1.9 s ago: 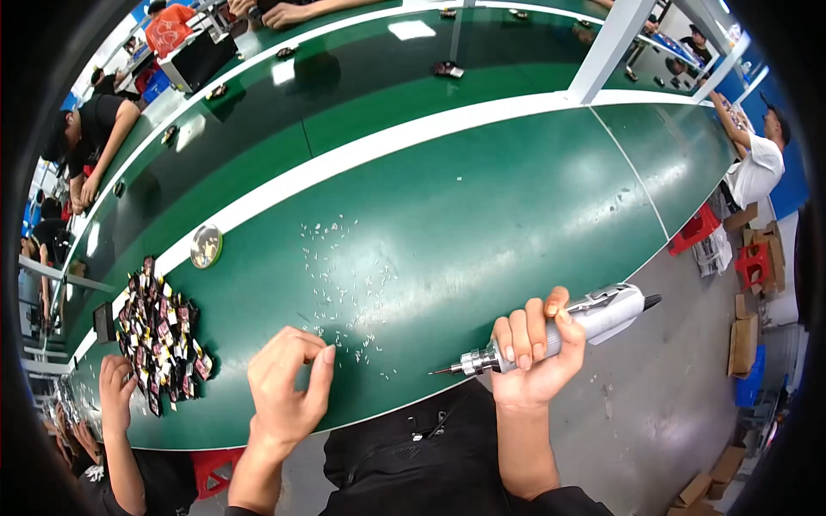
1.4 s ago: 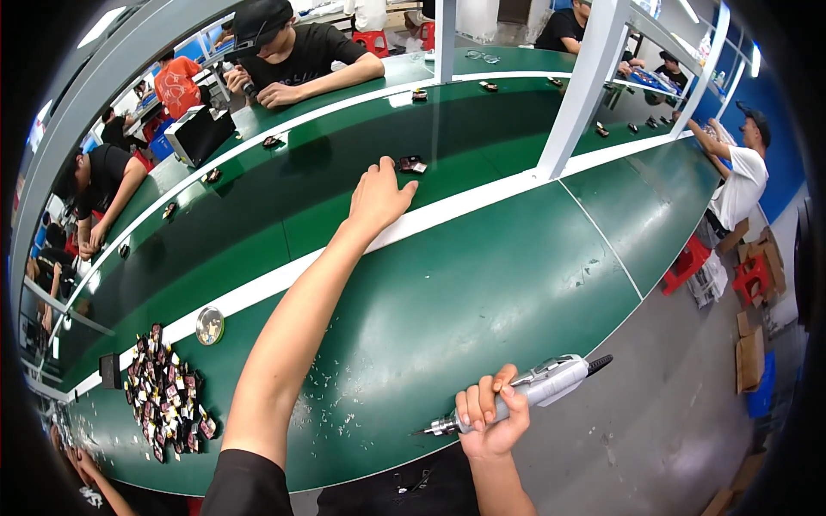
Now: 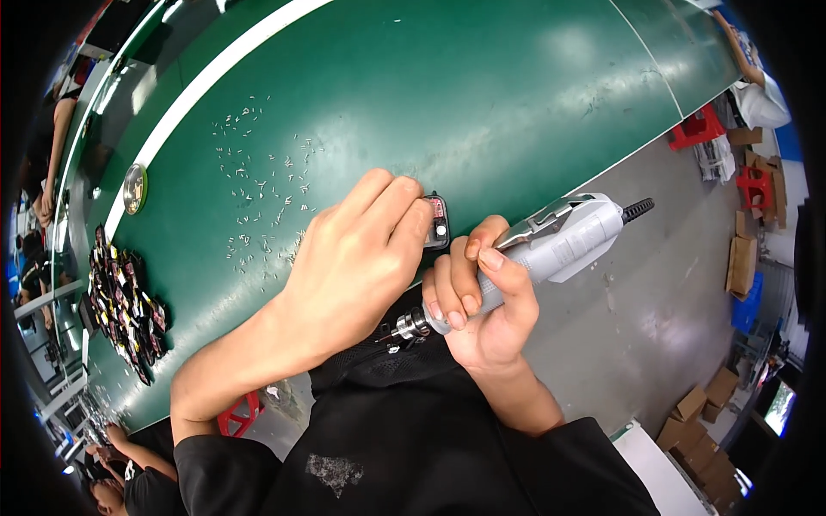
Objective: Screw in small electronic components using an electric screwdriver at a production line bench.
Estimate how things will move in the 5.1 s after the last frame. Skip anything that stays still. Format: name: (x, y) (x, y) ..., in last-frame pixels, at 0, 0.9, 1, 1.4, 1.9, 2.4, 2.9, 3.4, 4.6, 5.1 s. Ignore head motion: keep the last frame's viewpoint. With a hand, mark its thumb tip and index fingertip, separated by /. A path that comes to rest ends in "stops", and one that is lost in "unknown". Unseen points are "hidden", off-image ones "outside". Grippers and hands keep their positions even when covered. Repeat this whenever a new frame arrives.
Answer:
silver electric screwdriver: (514, 268) (590, 180) (579, 169) (555, 162) (549, 148) (542, 157) (548, 178) (498, 179) (504, 189) (503, 196)
small black electronic module: (434, 222) (445, 235) (447, 234) (447, 236) (454, 235) (451, 230) (159, 278) (157, 315) stops
left hand: (410, 235)/(422, 208) (405, 257)/(421, 221) (406, 256)/(422, 220) (402, 268)/(417, 227) (402, 271)/(422, 225) (406, 258)/(425, 217) (167, 299)/(143, 276) (201, 261)/(185, 238) (235, 230)/(238, 201) (256, 275)/(250, 275)
right hand: (493, 250)/(481, 248) (647, 134)/(605, 116) (631, 123)/(585, 109) (597, 110)/(552, 108) (580, 86)/(538, 103) (533, 128)/(510, 151) (569, 166)/(559, 161) (514, 137)/(502, 148) (518, 146)/(505, 153) (523, 143)/(504, 149)

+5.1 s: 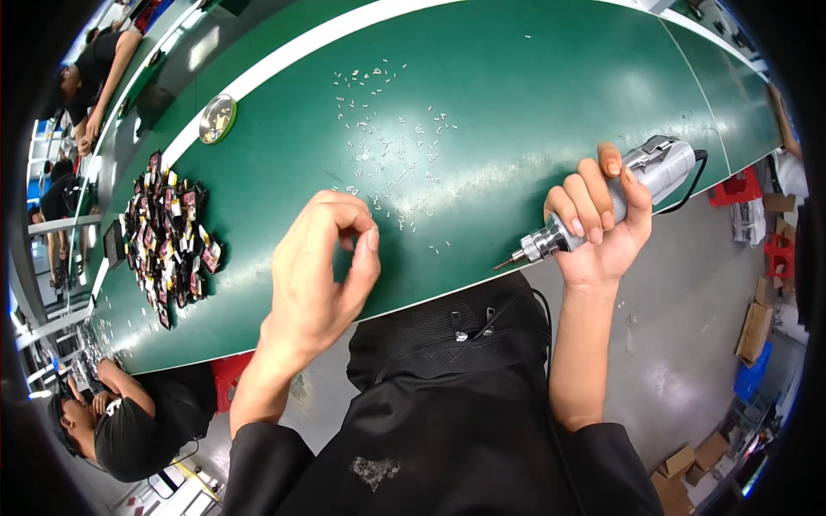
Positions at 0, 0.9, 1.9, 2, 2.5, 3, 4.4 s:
silver electric screwdriver: (609, 206) (627, 279) (642, 263) (640, 264) (635, 260) (633, 258) (632, 253)
tiny silver screw: hidden (471, 298) (504, 287) (504, 286) (499, 284) (500, 280) (495, 278)
left hand: (365, 229)/(364, 226) (463, 288)/(468, 300) (488, 287)/(492, 266) (488, 287)/(491, 269) (483, 289)/(482, 280) (481, 277)/(491, 274) (513, 296)/(502, 247)
right hand: (630, 168)/(618, 170) (703, 247)/(687, 233) (700, 234)/(685, 224) (698, 234)/(683, 224) (693, 230)/(678, 221) (691, 228)/(677, 217) (692, 224)/(678, 211)

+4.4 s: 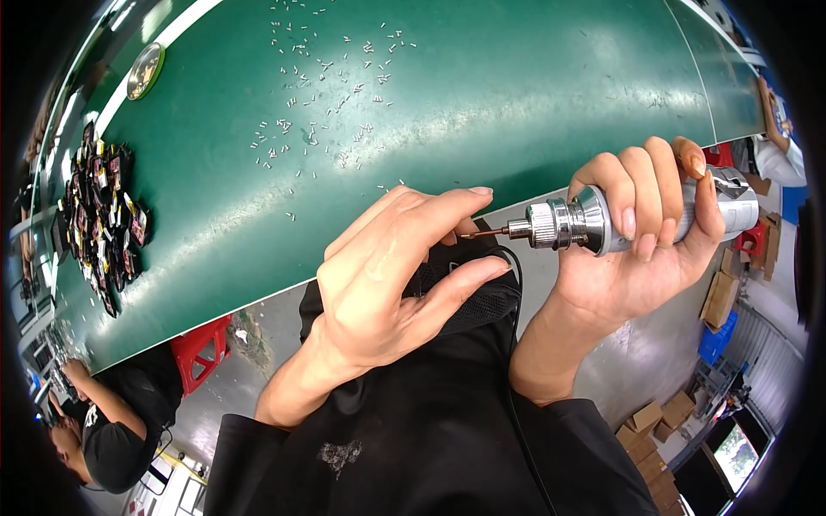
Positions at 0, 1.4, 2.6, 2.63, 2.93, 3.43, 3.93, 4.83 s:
silver electric screwdriver: (643, 214) (659, 146) (618, 231) (616, 235) (589, 238) (629, 231) (698, 164) (697, 157)
small black electronic module with yellow-taped battery: hidden outside (536, 161) (537, 162) (545, 163) (541, 177) (544, 183) (553, 183)
tiny silver screw: (466, 236) hidden (492, 306) (486, 310) hidden hidden hidden hidden
left hand: (489, 258)/(476, 196) outside (514, 176)/(546, 144) (515, 172)/(546, 145) (508, 183)/(542, 147) (497, 191)/(532, 155) (490, 198)/(533, 155) (502, 197)/(542, 159)
right hand: (715, 191)/(703, 172) (650, 138)/(637, 131) (625, 215)/(613, 218) (619, 219)/(607, 222) (576, 217)/(565, 210) (625, 229)/(612, 223) (748, 152)/(731, 136) (727, 135)/(700, 143)

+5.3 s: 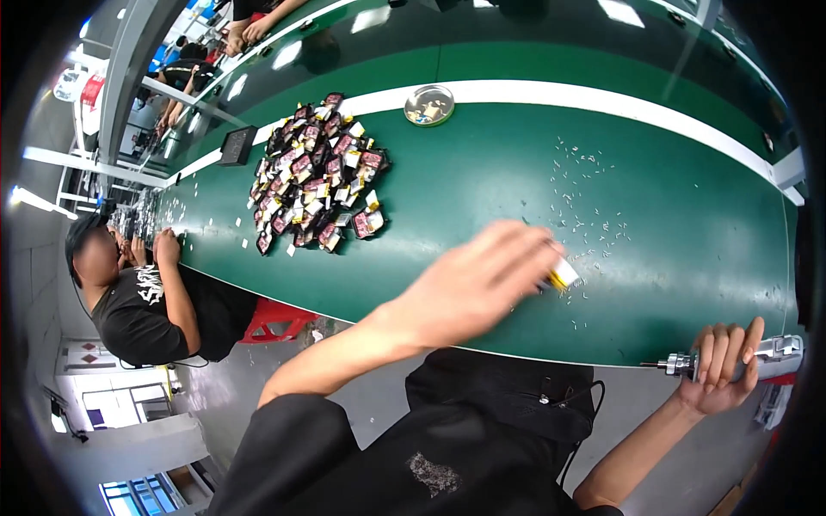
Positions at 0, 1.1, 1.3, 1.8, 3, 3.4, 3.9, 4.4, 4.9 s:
silver electric screwdriver: (733, 361) (691, 344) (691, 345) (686, 348) (691, 387) (709, 371) (712, 345) (718, 335) (720, 339)
small black electronic module: hidden hidden hidden hidden hidden hidden (759, 125) (744, 118) (758, 252)
tiny silver screw: hidden hidden hidden hidden (591, 365) (615, 351) (630, 330) hidden hidden
left hand: (523, 289)/(553, 251) (497, 248)/(503, 240) (494, 242)/(503, 235) (508, 264)/(508, 267) (587, 358)/(583, 361) (592, 314)/(597, 301) (635, 150)/(619, 154) (728, 127)/(729, 104) (680, 247)/(709, 240)
right hand: (752, 361)/(746, 359) (714, 327)/(707, 328) (714, 327)/(707, 330) (714, 329)/(707, 330) (731, 382)/(725, 368) (741, 358)/(739, 349) (722, 329)/(717, 328) (714, 327)/(710, 323) (720, 331)/(714, 329)

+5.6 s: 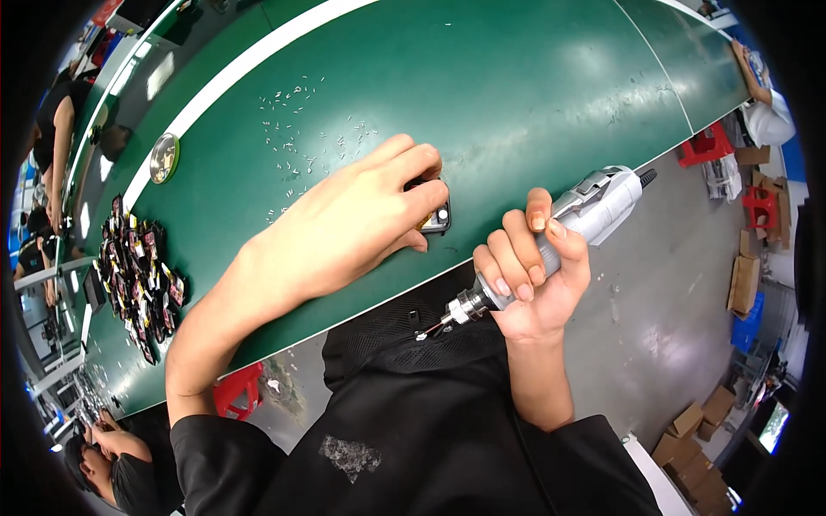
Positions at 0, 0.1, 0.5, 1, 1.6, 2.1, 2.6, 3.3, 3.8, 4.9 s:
silver electric screwdriver: (549, 240) (543, 253) (545, 251) (541, 253) (513, 268) (517, 257) (589, 197) (543, 194) (573, 195) (523, 201)
small black electronic module: (434, 210) (434, 214) (431, 213) (436, 222) (456, 221) (454, 213) (449, 220) (449, 221) (411, 251) hidden
tiny silver screw: hidden (421, 339) (424, 336) (424, 336) hidden hidden (462, 224) hidden hidden hidden
left hand: (420, 243)/(426, 205) (419, 245)/(428, 200) (389, 235)/(419, 202) (405, 234)/(426, 206) (427, 248)/(449, 212) (418, 266)/(441, 223) (414, 262)/(435, 224) (420, 263)/(439, 227) (416, 286)/(430, 249) (258, 241)/(256, 225)

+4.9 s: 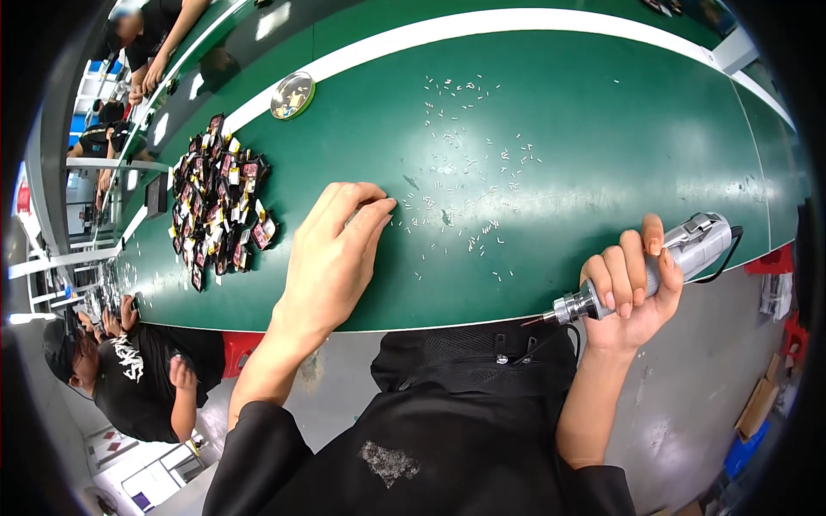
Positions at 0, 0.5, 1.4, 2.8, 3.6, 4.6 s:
silver electric screwdriver: (643, 276) (645, 279) (658, 338) (686, 303) (691, 263) (683, 304)
small black electronic module: hidden hidden hidden hidden outside (592, 206)
tiny silver screw: hidden hidden (515, 330) hidden hidden (575, 319)
left hand: (381, 218)/(388, 203) (380, 223)/(385, 217) (509, 321)/(513, 331) (516, 305)/(516, 285) (596, 6)/outside (547, 225)/(608, 213)
right hand: (667, 250)/(658, 249) (672, 253)/(661, 255) (727, 318)/(716, 300) (726, 280)/(718, 274) (691, 242)/(687, 242) (700, 284)/(695, 284)

